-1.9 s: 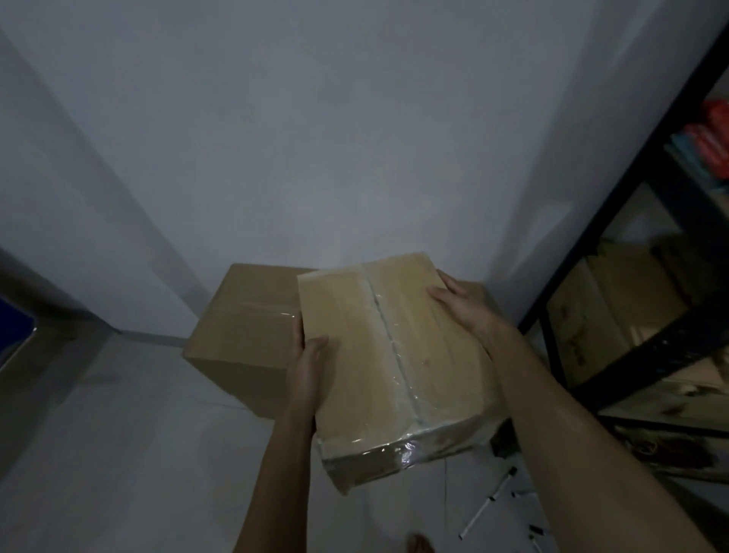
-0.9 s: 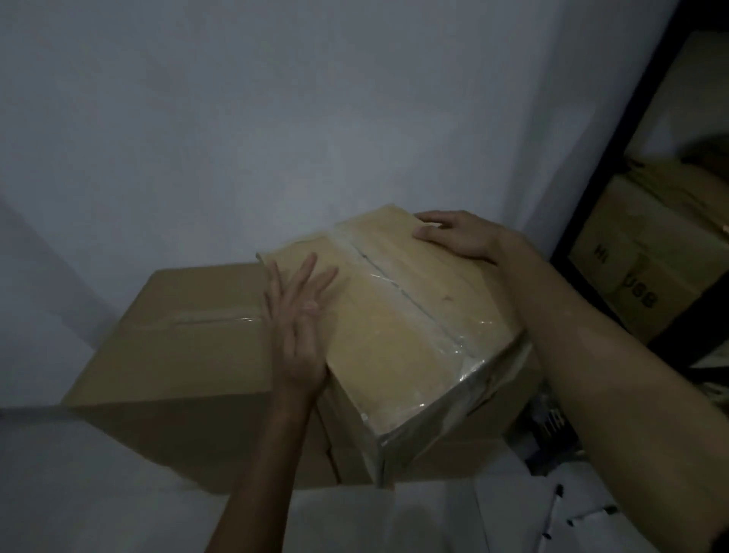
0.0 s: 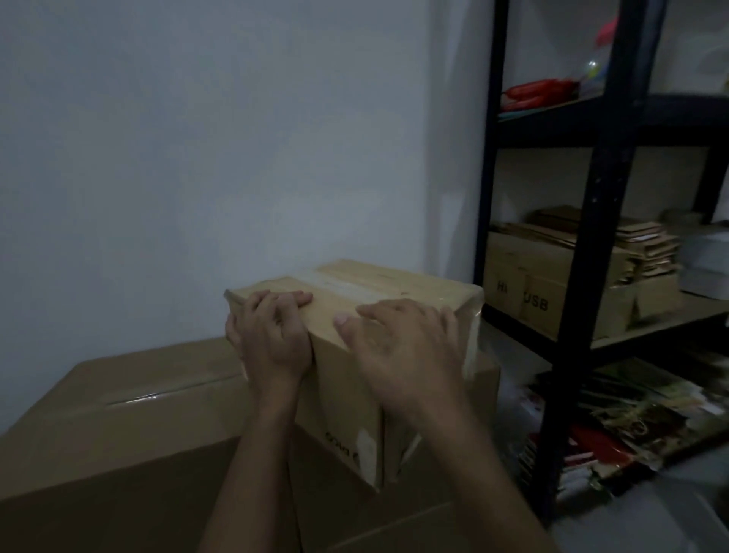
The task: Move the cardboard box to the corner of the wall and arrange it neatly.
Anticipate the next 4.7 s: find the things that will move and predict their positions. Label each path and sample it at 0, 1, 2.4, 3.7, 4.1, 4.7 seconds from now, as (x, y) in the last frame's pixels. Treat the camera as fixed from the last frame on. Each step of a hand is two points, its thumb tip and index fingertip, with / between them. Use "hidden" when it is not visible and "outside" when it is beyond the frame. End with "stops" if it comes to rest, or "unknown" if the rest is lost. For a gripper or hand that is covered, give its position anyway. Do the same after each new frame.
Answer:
brown cardboard box with wide clear tape: (364, 348) (365, 319) (354, 324) stops
left hand: (283, 300)/(311, 295) (366, 292)/(356, 282) (474, 250)/(469, 270) unknown
right hand: (342, 317)/(354, 310) (456, 271)/(444, 274) (539, 291)/(528, 289) unknown

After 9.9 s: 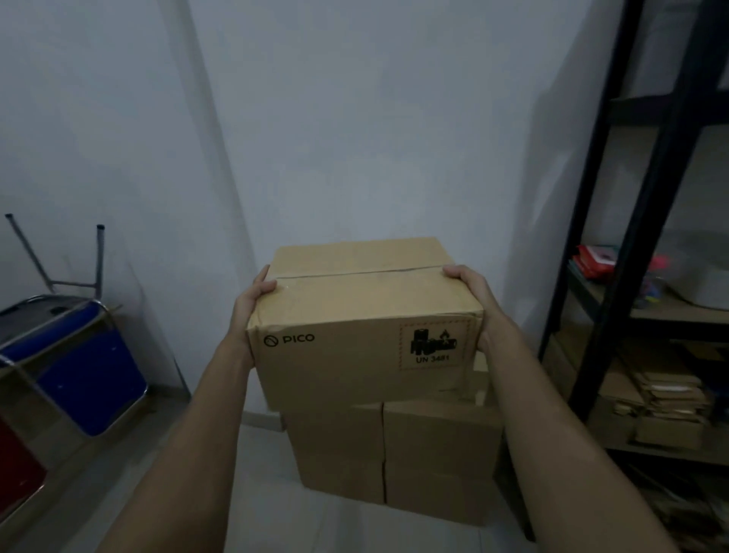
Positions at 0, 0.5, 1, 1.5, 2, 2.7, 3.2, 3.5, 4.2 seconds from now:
brown PICO cardboard box with UN 3481 label: (364, 320) (342, 328) (345, 364) (356, 357) (354, 352) (358, 350) (360, 339) (357, 338) (351, 348)
left hand: (278, 284)/(286, 262) (271, 285)/(274, 274) (285, 326)/(288, 317) (302, 342)/(309, 334) (295, 340)/(303, 339) (334, 365)/(328, 354) (339, 354)/(335, 341) (339, 354)/(334, 342) (341, 352)/(346, 345)
right hand: (440, 271)/(427, 286) (373, 279)/(370, 290) (364, 328)/(363, 333) (368, 352)/(370, 357) (369, 351)/(367, 355) (358, 357)/(368, 354) (369, 349)/(380, 347) (370, 350)/(381, 348) (386, 367)/(394, 359)

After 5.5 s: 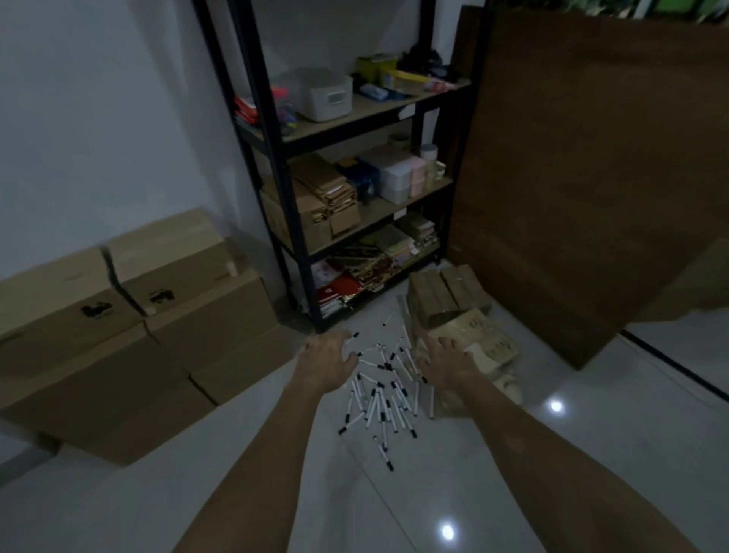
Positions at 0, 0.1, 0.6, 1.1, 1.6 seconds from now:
left hand: (356, 350)/(351, 332) (385, 354)/(378, 336) (501, 361)/(483, 350) (505, 352)/(490, 345) (487, 372)/(467, 363)
right hand: (417, 354)/(428, 336) (446, 356)/(453, 338) (545, 346)/(540, 328) (538, 338)/(532, 326) (517, 345)/(510, 332)

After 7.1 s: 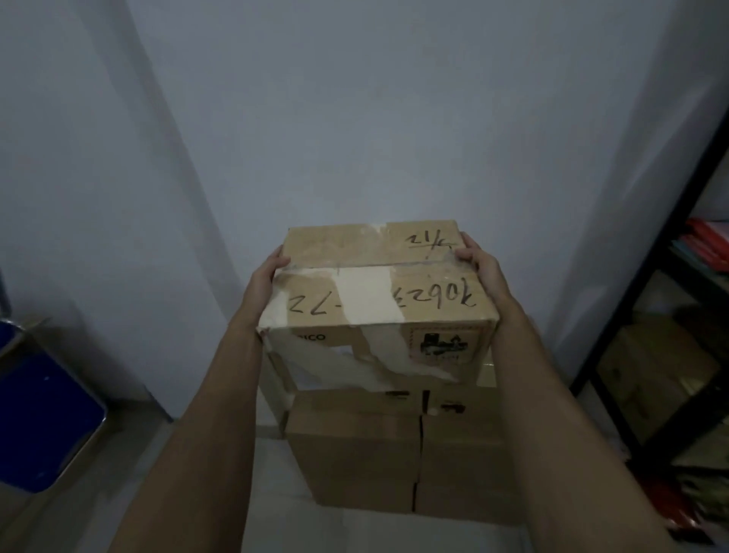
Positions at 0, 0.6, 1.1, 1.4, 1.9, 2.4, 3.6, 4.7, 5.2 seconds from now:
cardboard box with handwritten numbers and torn patches: hidden (355, 299) (358, 312) (358, 312) (351, 315) (351, 315) hidden hidden hidden

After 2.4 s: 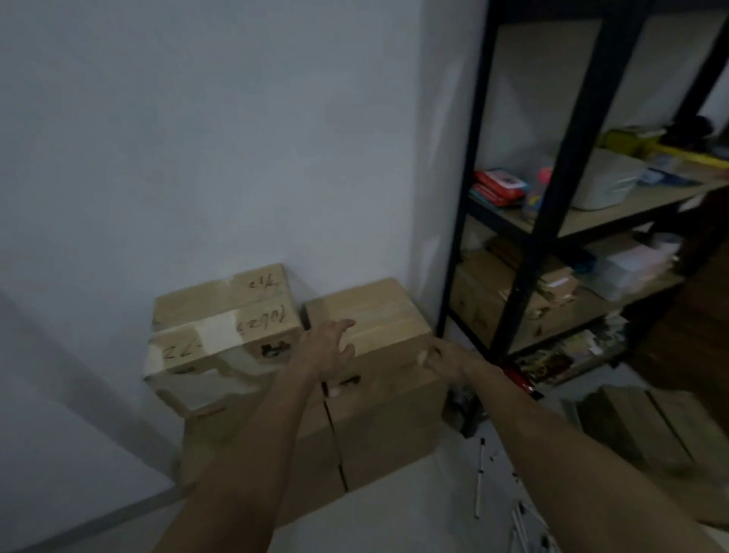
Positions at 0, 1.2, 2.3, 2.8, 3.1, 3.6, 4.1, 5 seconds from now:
left hand: (353, 343)/(352, 320) outside outside outside/(692, 548) outside outside outside outside/(657, 550)
right hand: (422, 355)/(430, 337) outside outside outside outside outside outside outside

